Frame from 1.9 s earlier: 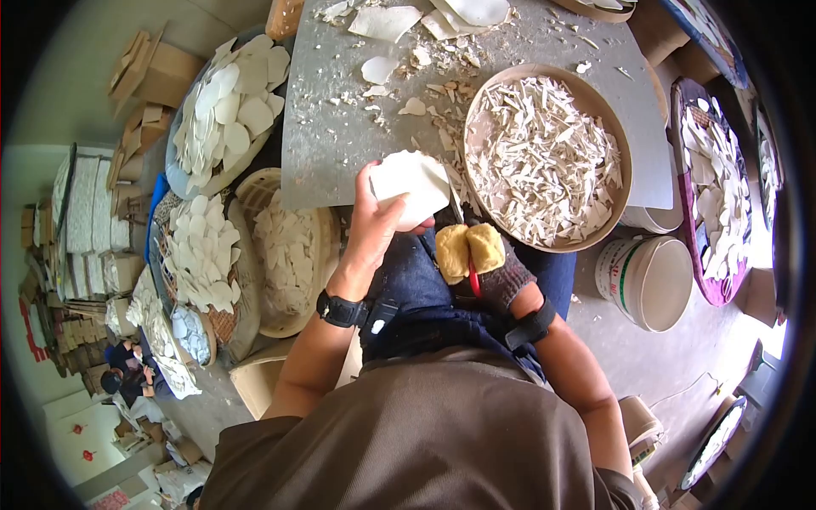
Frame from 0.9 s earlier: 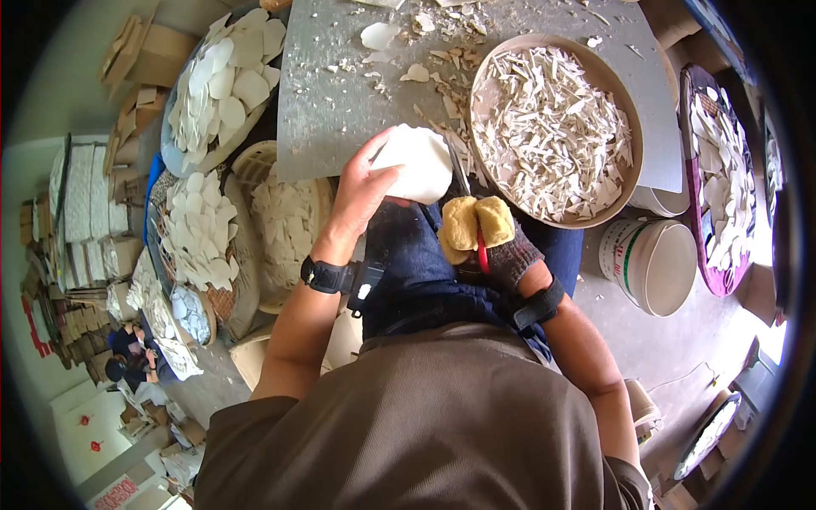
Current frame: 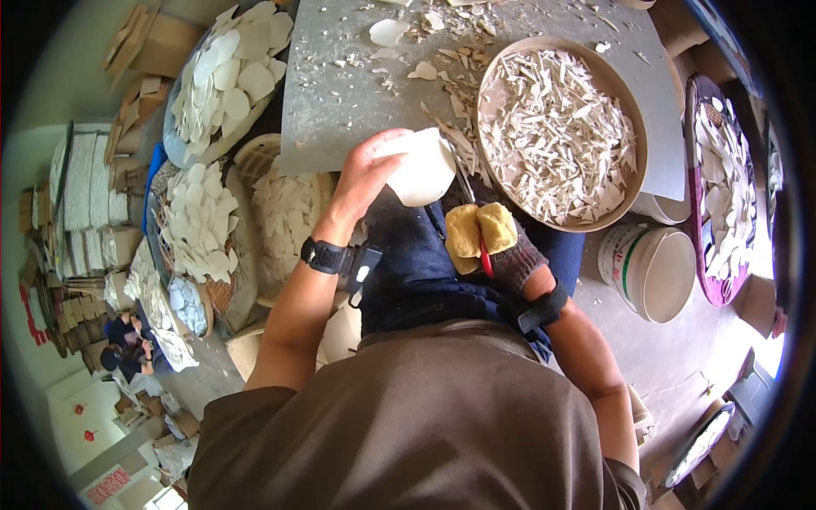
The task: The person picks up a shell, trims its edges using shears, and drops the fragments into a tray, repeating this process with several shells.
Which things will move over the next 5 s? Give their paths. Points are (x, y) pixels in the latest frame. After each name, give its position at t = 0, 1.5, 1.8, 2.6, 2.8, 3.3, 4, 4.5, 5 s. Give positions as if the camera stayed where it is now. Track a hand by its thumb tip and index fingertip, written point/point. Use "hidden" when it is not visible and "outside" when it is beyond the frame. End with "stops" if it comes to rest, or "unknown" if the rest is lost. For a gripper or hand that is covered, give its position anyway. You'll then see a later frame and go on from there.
shears with yellow padded handles: (476, 217) (490, 229) (480, 254) (478, 239) (474, 237) (481, 227) (472, 208) stops
rounded white shell slice: (420, 166) (392, 173) (498, 207) hidden hidden hidden hidden hidden hidden
small white shell slice: (389, 32) (389, 32) (389, 32) (389, 32) (386, 30) (407, 74) (428, 155) (440, 144) (432, 143)
left hand: (404, 158)/(407, 134) (378, 165)/(383, 126) (512, 196)/(541, 181) (430, 97)/(436, 94) (379, 41)/(371, 36) (401, 72)/(395, 55) (425, 153)/(411, 135) (436, 144)/(433, 121) (430, 146)/(421, 122)
right hand: (463, 245)/(467, 224) (471, 251)/(465, 237) (463, 263)/(463, 268) (464, 265)/(460, 254) (463, 263)/(463, 250) (467, 253)/(464, 237) (454, 241)/(453, 214) (455, 230)/(454, 215) (463, 236)/(464, 217)

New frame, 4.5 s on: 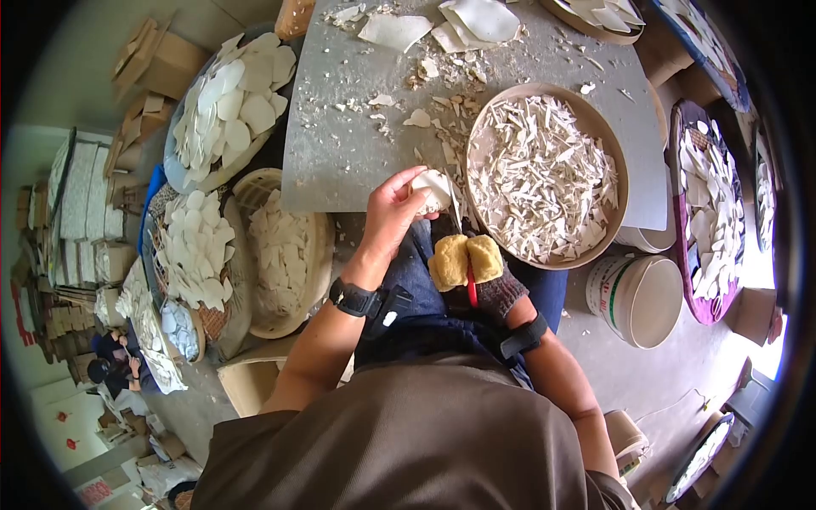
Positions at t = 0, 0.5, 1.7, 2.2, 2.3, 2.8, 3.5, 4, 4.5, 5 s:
shears with yellow padded handles: (463, 247) (464, 249) (453, 254) (458, 255) (458, 257) (454, 252) (448, 268) (462, 273) (467, 276) (460, 277)
small white shell slice: (431, 191) (424, 190) (417, 191) (425, 203) (424, 203) (418, 197) (347, 224) hidden hidden hidden
large white shell slice: (464, 33) (464, 33) (464, 33) (464, 33) (464, 33) (464, 33) (464, 33) (464, 33) (468, 17) (381, 86)
smooth oval white shell slice: (486, 18) (486, 18) (486, 18) (486, 18) (486, 18) (486, 18) (486, 18) (486, 18) (485, 11) (453, 32)
left hand: (428, 192)/(425, 169) (422, 193)/(415, 169) (410, 192)/(404, 176) (422, 201)/(422, 186) (421, 201)/(420, 186) (416, 198)/(413, 183) (345, 219)/(348, 206) (431, 48)/(426, 43) (486, 35)/(482, 23) (339, 87)/(346, 92)
right hand: (444, 270)/(443, 256) (451, 276)/(452, 258) (438, 278)/(434, 262) (440, 285)/(442, 266) (441, 286)/(442, 267) (438, 282)/(432, 262) (438, 291)/(436, 281) (451, 299)/(449, 285) (461, 297)/(459, 287) (452, 291)/(449, 293)

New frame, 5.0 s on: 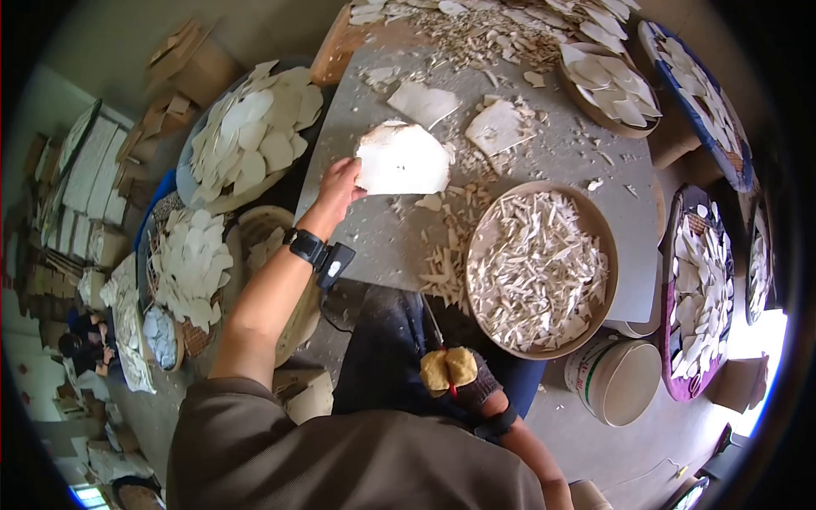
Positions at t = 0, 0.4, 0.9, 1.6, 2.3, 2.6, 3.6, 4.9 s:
shears with yellow padded handles: (445, 357) (441, 363) (460, 334) (460, 337) (458, 336) (460, 334) (454, 332) (459, 329)
large white shell slice: (402, 159) (403, 162) (400, 253) (403, 281) (400, 280) (402, 285) (393, 258) (406, 270)
smooth oval white shell slice: (478, 117) (446, 135) (397, 167) stops
left hand: (363, 158)/(367, 162) (372, 174)/(366, 168) (381, 299)/(354, 256) (386, 321)/(351, 277) (382, 310)/(356, 263) (380, 316)/(362, 264) (393, 290)/(388, 272) (409, 302)/(408, 284)
right hand: (436, 369)/(433, 369) (431, 382)/(434, 364) (436, 352)/(435, 337) (438, 350)/(442, 338) (440, 350)/(442, 340) (438, 347)/(440, 335) stops

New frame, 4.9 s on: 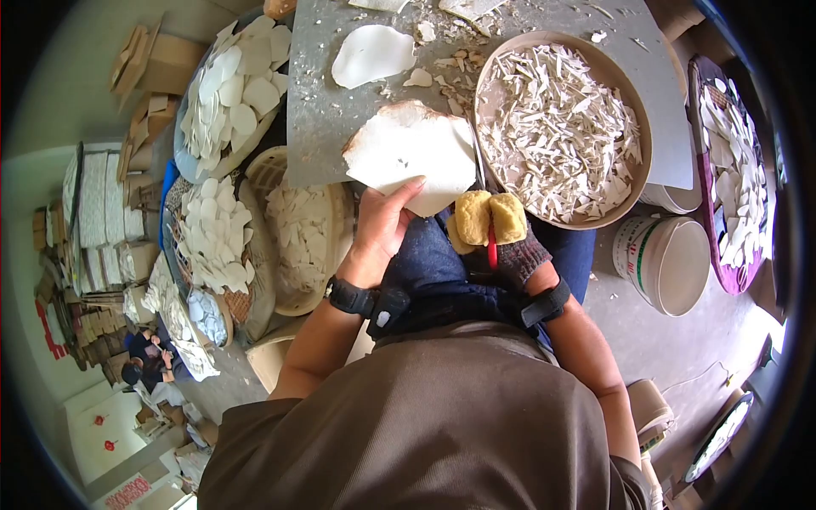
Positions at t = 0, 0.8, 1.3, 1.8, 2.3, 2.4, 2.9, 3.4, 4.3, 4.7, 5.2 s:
shears with yellow padded handles: (487, 205) (472, 224) (478, 224) (490, 226) (485, 212) (483, 210) (483, 207) (500, 197) (503, 185) (495, 197) (508, 284)
large white shell slice: (412, 154) (391, 123) (390, 111) (453, 131) (468, 139) (466, 139) (472, 147) (427, 111) (419, 82) (413, 131) (453, 148)
left hand: (418, 181)/(414, 164) (406, 171)/(385, 135) (361, 144)/(353, 125) (425, 154)/(402, 113) (433, 157)/(410, 109) (436, 160)/(415, 112) (443, 165)/(423, 117) (421, 123)/(420, 97) (407, 100)/(431, 93) (400, 130)/(394, 97) (459, 134)/(490, 111)
right hand: (465, 226)/(463, 212) (459, 251)/(454, 236) (468, 239)/(456, 229) (481, 244)/(471, 230) (468, 240)/(459, 223) (468, 239)/(462, 222) (471, 227)/(466, 215) (485, 230)/(475, 200) (513, 193)/(491, 183) (480, 216)/(466, 204) (491, 286)/(485, 266)

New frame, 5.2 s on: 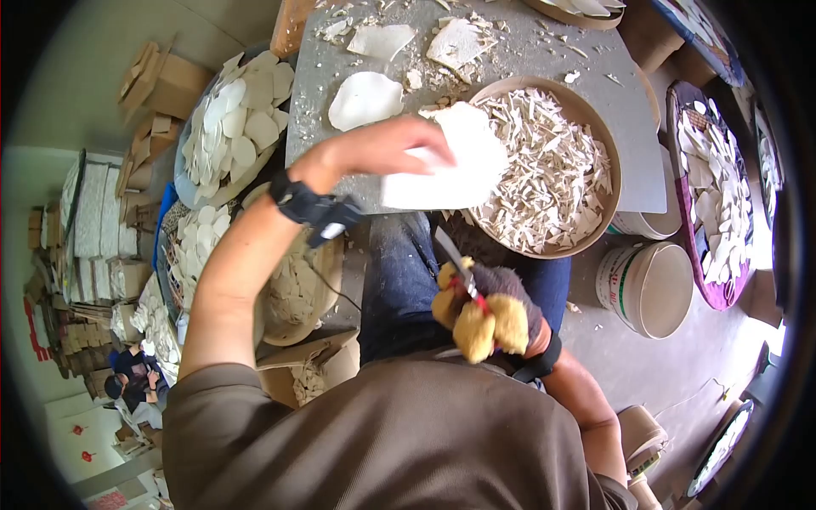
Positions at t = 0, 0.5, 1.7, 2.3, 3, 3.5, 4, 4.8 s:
shears with yellow padded handles: (477, 303) (455, 331) (458, 258) (453, 241) (443, 228) (445, 219) (447, 234) (445, 238)
brown-edged white shell piece: (469, 138) (481, 150) (403, 162) (411, 182) (405, 175) (396, 181) stops
left hand: (432, 173)/(459, 153) (485, 194)/(493, 128) (387, 190)/(357, 157) (401, 191)/(373, 160) (393, 182)/(372, 152) (398, 186)/(381, 150) (384, 188)/(370, 159) (391, 185)/(388, 160)
right hand: (461, 306)/(456, 288) (452, 320)/(445, 303) (454, 270)/(442, 266) (435, 270)/(431, 252) (426, 255)/(421, 239) (432, 238)/(427, 222) (433, 253)/(426, 243) (428, 262)/(421, 247)

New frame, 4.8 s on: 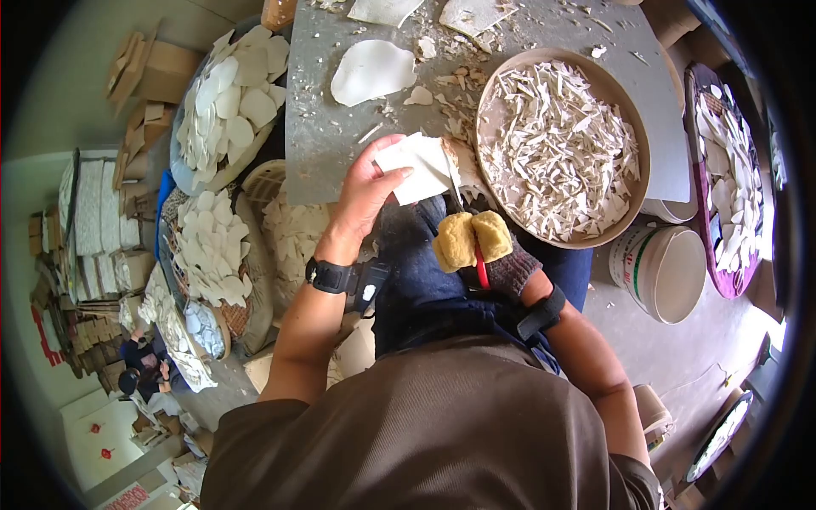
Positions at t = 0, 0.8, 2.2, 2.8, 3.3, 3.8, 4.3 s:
shears with yellow padded handles: (468, 226) (470, 221) (472, 335) (474, 283) (467, 269) (468, 273) (493, 263)
brown-edged white shell piece: (416, 167) (423, 183) hidden hidden hidden hidden hidden
jagged shell offcut: (465, 162) (465, 162) (458, 164) (392, 108) (290, 289) hidden hidden
left hand: (409, 170)/(403, 140) (417, 181)/(416, 147) (459, 154)/(438, 130) (371, 110)/(368, 101) (288, 309)/(284, 299) (288, 254)/(289, 243) (415, 90)/(418, 85)
right hand: (450, 253)/(442, 236) (455, 246)/(448, 233) (458, 335)/(446, 316) (465, 286)/(458, 273) (463, 289)/(457, 280) (466, 293)/(466, 284) (488, 288)/(484, 264)

